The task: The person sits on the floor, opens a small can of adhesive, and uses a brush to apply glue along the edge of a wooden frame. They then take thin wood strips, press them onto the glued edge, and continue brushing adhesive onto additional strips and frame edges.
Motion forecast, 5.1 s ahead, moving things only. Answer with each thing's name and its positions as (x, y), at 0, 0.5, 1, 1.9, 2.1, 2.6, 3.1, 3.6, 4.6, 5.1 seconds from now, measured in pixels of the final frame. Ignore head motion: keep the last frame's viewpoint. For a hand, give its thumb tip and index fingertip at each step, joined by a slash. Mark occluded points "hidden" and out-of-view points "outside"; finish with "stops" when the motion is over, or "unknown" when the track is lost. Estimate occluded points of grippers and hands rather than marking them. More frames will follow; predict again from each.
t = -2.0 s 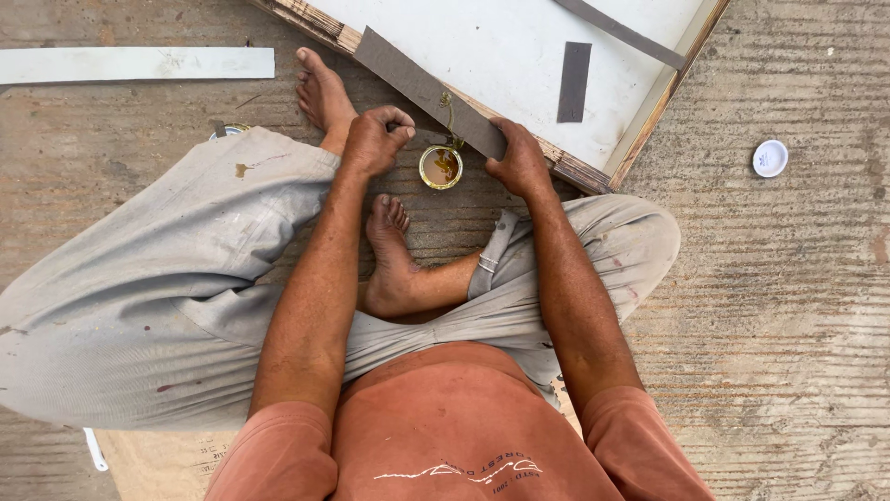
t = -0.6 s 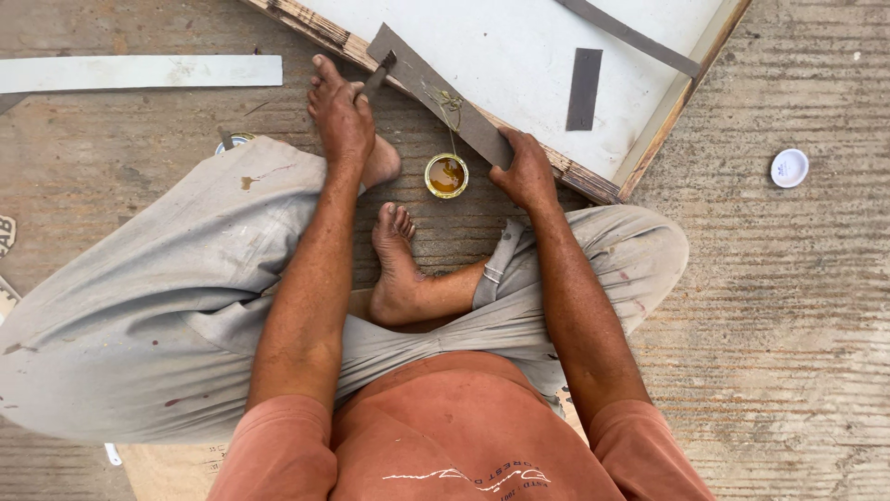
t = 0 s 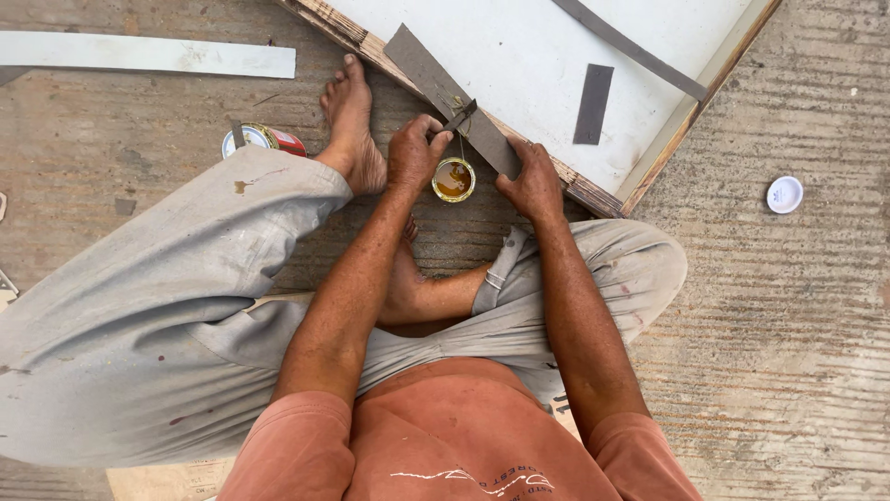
small flat glue spreader: (459, 117) (442, 99) (401, 61) (413, 58) (397, 39) (400, 68) (371, 51) (382, 37) (397, 78) (376, 61)
left hand: (452, 126)/(442, 126) (435, 101)/(421, 101) (393, 65)/(378, 69) (406, 59)/(391, 60) (392, 32)/(379, 34) (393, 78)/(383, 82) (366, 60)/(356, 64) (375, 41)/(371, 41) (388, 84)/(378, 84) (371, 75)/(363, 76)

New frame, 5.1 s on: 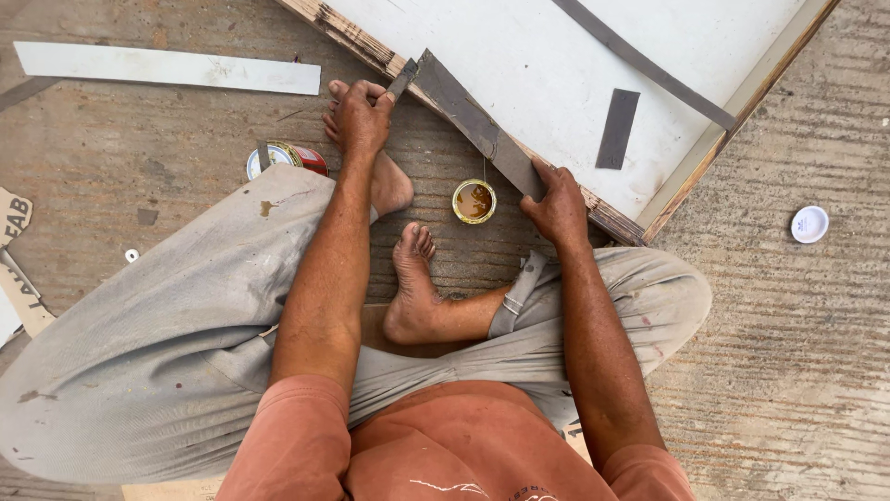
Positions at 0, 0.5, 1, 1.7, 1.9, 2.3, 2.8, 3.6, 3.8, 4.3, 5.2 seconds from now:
wide grey-brown veneer strip: (481, 128) (479, 127) (477, 127) (478, 128) (476, 128) (475, 128) (474, 129) (474, 129) (473, 126) (462, 111) (460, 112)
small flat glue spreader: (402, 79) (438, 111) (412, 69) (488, 149) (460, 122) (458, 133) (448, 104) (464, 125) (475, 140) (457, 120) (448, 114)
left hand: (396, 93)/(388, 94) (432, 115)/(425, 116) (410, 68)/(401, 70) (480, 153)/(473, 153) (457, 130)/(449, 132) (453, 140)/(445, 143) (444, 108)/(437, 113) (460, 129)/(451, 133) (469, 144)/(460, 144) (450, 123)/(444, 126) (444, 117)/(435, 122)
right hand: (525, 203)/(537, 161) (523, 202)/(536, 161) (525, 204)/(537, 161) (522, 202)/(535, 161) (522, 203)/(536, 163) (520, 204)/(535, 162) (519, 204)/(534, 162) (518, 203)/(532, 161) (518, 202)/(532, 160) (507, 189)/(521, 147) (502, 188)/(527, 138)

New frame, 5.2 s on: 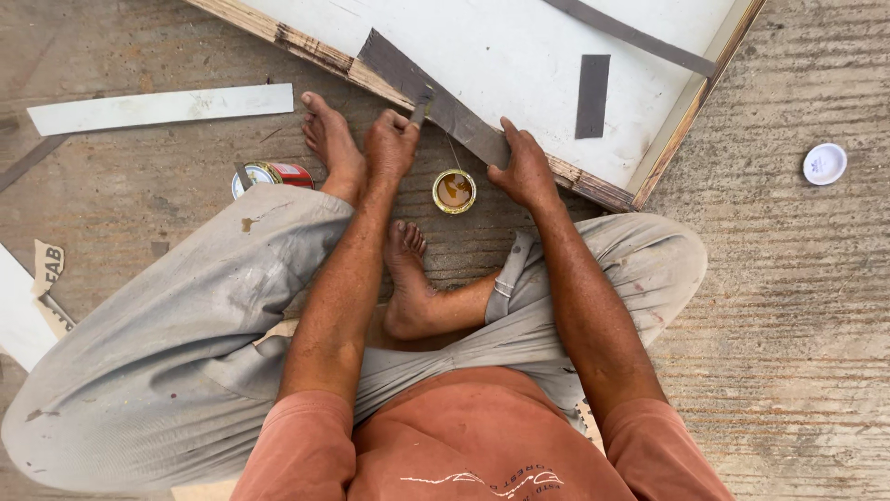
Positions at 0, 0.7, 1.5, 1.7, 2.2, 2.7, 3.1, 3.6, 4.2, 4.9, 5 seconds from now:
small flat glue spreader: (421, 107) (459, 130) (441, 115) (439, 111) (479, 142) (458, 120) (431, 104) (453, 116) (441, 105) (430, 88) (424, 89)
left hand: (418, 111)/(410, 117) (450, 141)/(441, 141) (432, 129)/(429, 128) (435, 125)/(429, 122) (471, 158)/(465, 154) (455, 134)/(450, 130) (429, 116)/(422, 113) (447, 128)/(441, 127) (426, 112)/(424, 110) (421, 97)/(418, 93) (415, 97)/(412, 93)
right hand: (489, 172)/(507, 118) (511, 163)/(525, 124) (512, 154)/(522, 128) (511, 148)/(516, 125) (510, 153)/(523, 125) (508, 156)/(520, 126) (506, 158)/(520, 125) (505, 157)/(518, 119) (508, 156)/(521, 119) stops

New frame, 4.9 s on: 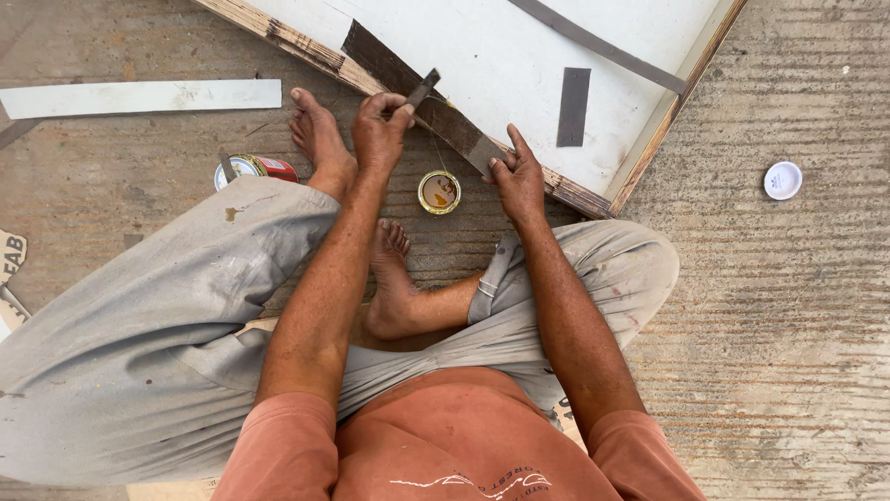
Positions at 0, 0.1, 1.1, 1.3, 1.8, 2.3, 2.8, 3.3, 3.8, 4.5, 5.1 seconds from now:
wide grey-brown veneer strip: (424, 100) (424, 100) (427, 99) (427, 97) (430, 99) (431, 96) (451, 126) (515, 83) (575, 80) (544, 102) (508, 121)
small flat glue spreader: (421, 90) (415, 92) (432, 126) (443, 139) (425, 112) (470, 149) (456, 178) (491, 176) (496, 224) (465, 204) (447, 193)
left hand: (412, 99)/(409, 95) (406, 99)/(404, 95) (423, 131)/(419, 132) (429, 149)/(425, 146) (422, 115)/(416, 116) (459, 157)/(453, 156) (437, 181)/(432, 182) (464, 182)/(467, 174) (461, 221)/(467, 221) (442, 189)/(446, 186) (444, 189)/(438, 186)
right hand: (494, 161)/(513, 124) (495, 162)/(513, 125) (498, 157)/(519, 126) (500, 155)/(521, 126) (492, 159)/(514, 124) (493, 155)/(516, 123) (487, 134)/(438, 153) (539, 128)/(499, 127) (591, 125)/(550, 106) (536, 138)/(521, 117) (487, 161)/(478, 154)

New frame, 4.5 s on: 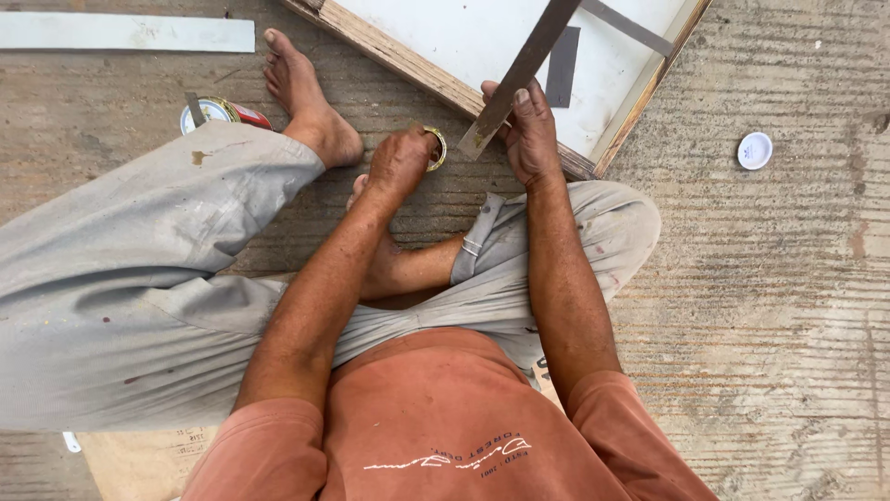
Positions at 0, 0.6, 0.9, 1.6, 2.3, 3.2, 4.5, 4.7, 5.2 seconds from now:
wide grey-brown veneer strip: (533, 53) (494, 76) (494, 64) (504, 52) (525, 54) (527, 55) (589, 22) (585, 24) (576, 32)
small flat glue spreader: (449, 160) (429, 152) (419, 144) (409, 136) (387, 118) (416, 159) (486, 133) (475, 136) (480, 124)
left hand: (425, 147)/(429, 144) (426, 148)/(420, 145) (415, 137)/(406, 129) (388, 127)/(383, 117) (348, 101)/(345, 90) (399, 143)/(396, 141) (447, 148)/(458, 138) (439, 141)/(445, 140) (452, 133)/(448, 121)
right hand: (523, 90)/(507, 71) (472, 116)/(462, 112) (474, 115)/(463, 112) (481, 109)/(474, 100) (504, 99)/(498, 86) (505, 101)/(502, 85) (565, 92)/(543, 62) (563, 92)/(537, 66) (556, 98)/(527, 78)

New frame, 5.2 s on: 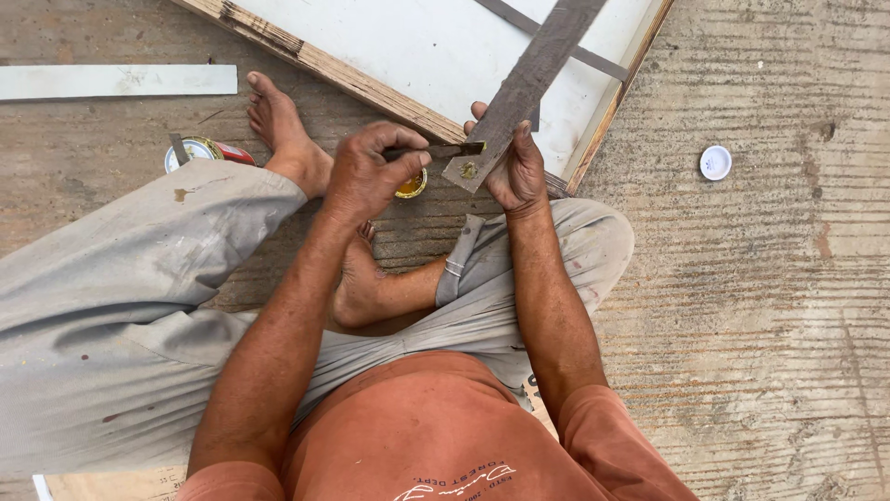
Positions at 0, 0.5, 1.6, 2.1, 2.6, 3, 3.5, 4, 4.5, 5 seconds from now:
wide grey-brown veneer strip: (538, 63) (498, 81) (489, 87) (489, 90) (508, 88) (570, 64) (592, 70) (591, 74) (602, 94) (600, 91)
small flat glue spreader: (455, 149) (465, 169) (454, 193) (456, 159) (464, 200) (459, 159) (482, 184) (443, 148) (476, 165) (452, 145)
left hand: (428, 158)/(424, 147) (443, 168)/(441, 160) (427, 187)/(424, 180) (431, 161)/(427, 155) (437, 197)/(434, 192) (436, 171)/(432, 159) (451, 196)/(453, 187) (429, 169)/(427, 164) (456, 184)/(456, 176) (441, 169)/(437, 166)
right hand: (525, 122)/(497, 105) (512, 131)/(474, 125) (512, 131)/(472, 126) (508, 131)/(469, 129) (524, 125)/(488, 115) (536, 126)/(522, 84) (538, 122)/(538, 86) (524, 130)/(533, 83) (534, 127)/(553, 80) (517, 134)/(538, 83)

